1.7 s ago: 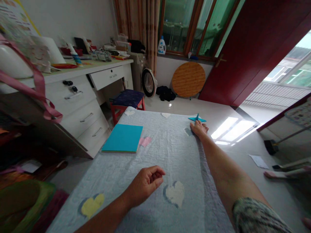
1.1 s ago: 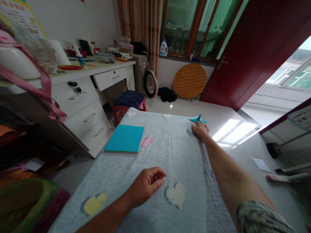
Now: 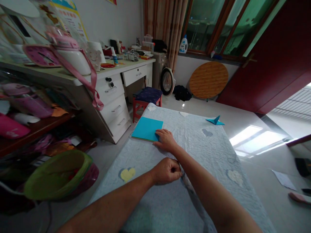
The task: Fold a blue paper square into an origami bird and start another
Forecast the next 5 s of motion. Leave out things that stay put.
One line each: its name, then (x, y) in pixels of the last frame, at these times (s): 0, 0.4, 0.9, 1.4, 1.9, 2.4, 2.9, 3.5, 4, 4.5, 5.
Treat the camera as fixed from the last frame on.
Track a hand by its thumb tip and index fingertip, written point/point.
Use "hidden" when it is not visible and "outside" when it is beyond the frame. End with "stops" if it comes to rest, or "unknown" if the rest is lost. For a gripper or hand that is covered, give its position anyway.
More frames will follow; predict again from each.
blue square paper sheet: (148, 129) (147, 129) (151, 132) (188, 145) (187, 163) (185, 164) (185, 165) (183, 163) stops
left hand: (181, 176)/(175, 178) (180, 175)/(177, 177) (180, 174)/(179, 177) (175, 159)/(169, 146) (174, 166)/(178, 169) (178, 170)/(177, 173) (175, 169)/(176, 164) (172, 165)/(176, 164) (171, 163)/(175, 163) (170, 168)/(175, 167) (169, 167)/(175, 165)
right hand: (153, 144)/(153, 134) (157, 136)/(154, 136) (167, 135)/(165, 135) (201, 151)/(197, 151) (192, 182)/(187, 176) (195, 176)/(192, 170) (198, 171)/(197, 168) (197, 168)/(196, 168) stops

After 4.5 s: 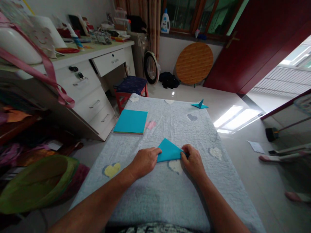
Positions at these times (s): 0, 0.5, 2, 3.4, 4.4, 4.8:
left hand: (156, 156)/(161, 155) (155, 155)/(161, 152) (155, 154)/(160, 151) (154, 155)/(159, 152) (161, 159)/(163, 158) (166, 173)/(168, 160)
right hand: (182, 153)/(181, 150) (182, 151)/(181, 150) (181, 151)/(181, 150) (181, 151)/(181, 149) (184, 151)/(183, 150) (172, 165)/(168, 162)

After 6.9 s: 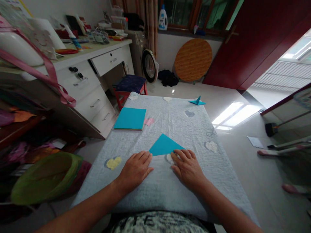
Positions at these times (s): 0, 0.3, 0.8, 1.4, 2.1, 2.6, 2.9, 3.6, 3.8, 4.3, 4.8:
blue square paper sheet: (164, 146) (165, 146) (162, 147) (165, 150) (164, 154) (165, 147) (164, 155) (165, 149) stops
left hand: (152, 167)/(153, 157) (145, 166)/(147, 159) (144, 165)/(145, 153) (146, 161)/(155, 154) (164, 166)/(162, 168) (159, 154)/(160, 155) (157, 164)/(157, 166) (155, 150)/(157, 143) stops
right hand: (173, 165)/(170, 155) (189, 160)/(186, 154) (172, 149)/(170, 138) (182, 149)/(175, 150) (175, 169)/(164, 156) (175, 157)/(170, 158) (174, 157)/(168, 156) (175, 151)/(174, 147) (176, 152)/(174, 152) stops

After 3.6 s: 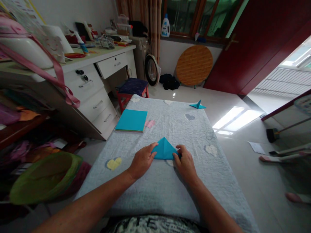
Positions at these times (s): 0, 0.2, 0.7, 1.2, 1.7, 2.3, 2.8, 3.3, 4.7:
left hand: (155, 152)/(158, 145) (155, 152)/(159, 148) (153, 153)/(157, 149) (153, 152)/(158, 147) (153, 152)/(158, 147) (152, 152)/(158, 147) (153, 152)/(157, 148) (156, 157)/(162, 152) (142, 172)/(142, 159)
right hand: (175, 154)/(174, 150) (176, 154)/(174, 155) (175, 153)/(172, 154) (175, 152)/(172, 153) (175, 152)/(172, 153) (175, 152)/(172, 153) (175, 152)/(172, 153) (175, 152)/(172, 153) (154, 174)/(153, 160)

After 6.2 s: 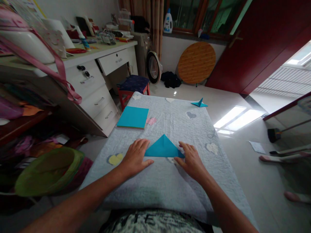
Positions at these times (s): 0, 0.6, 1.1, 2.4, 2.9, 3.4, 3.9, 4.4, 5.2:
left hand: (151, 159)/(151, 144) (153, 155)/(155, 159) (154, 157)/(159, 156) (156, 156)/(158, 155) (153, 146)/(154, 137) (154, 144)/(156, 143) (151, 144)/(155, 142) (150, 144)/(155, 140) (150, 144)/(153, 138)
right hand: (178, 156)/(178, 144) (185, 148)/(179, 152) (182, 153)/(178, 157) (177, 162)/(169, 156) (177, 146)/(179, 151) (177, 145)/(176, 146) (176, 147)/(173, 147) stops

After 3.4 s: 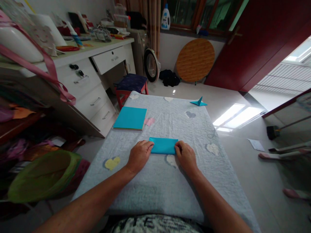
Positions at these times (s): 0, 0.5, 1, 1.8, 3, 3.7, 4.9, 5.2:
left hand: (152, 146)/(154, 145) (150, 146)/(154, 143) (148, 146)/(153, 141) (148, 146)/(152, 139) (154, 150)/(158, 146) (154, 151)/(161, 146) (146, 159)/(155, 153) (142, 160)/(150, 154)
right hand: (177, 147)/(175, 148) (176, 148)/(172, 148) (176, 148)/(172, 147) (175, 148)/(172, 146) (175, 148)/(172, 147) (176, 148)/(172, 146) (162, 160)/(156, 150) (153, 169)/(153, 152)

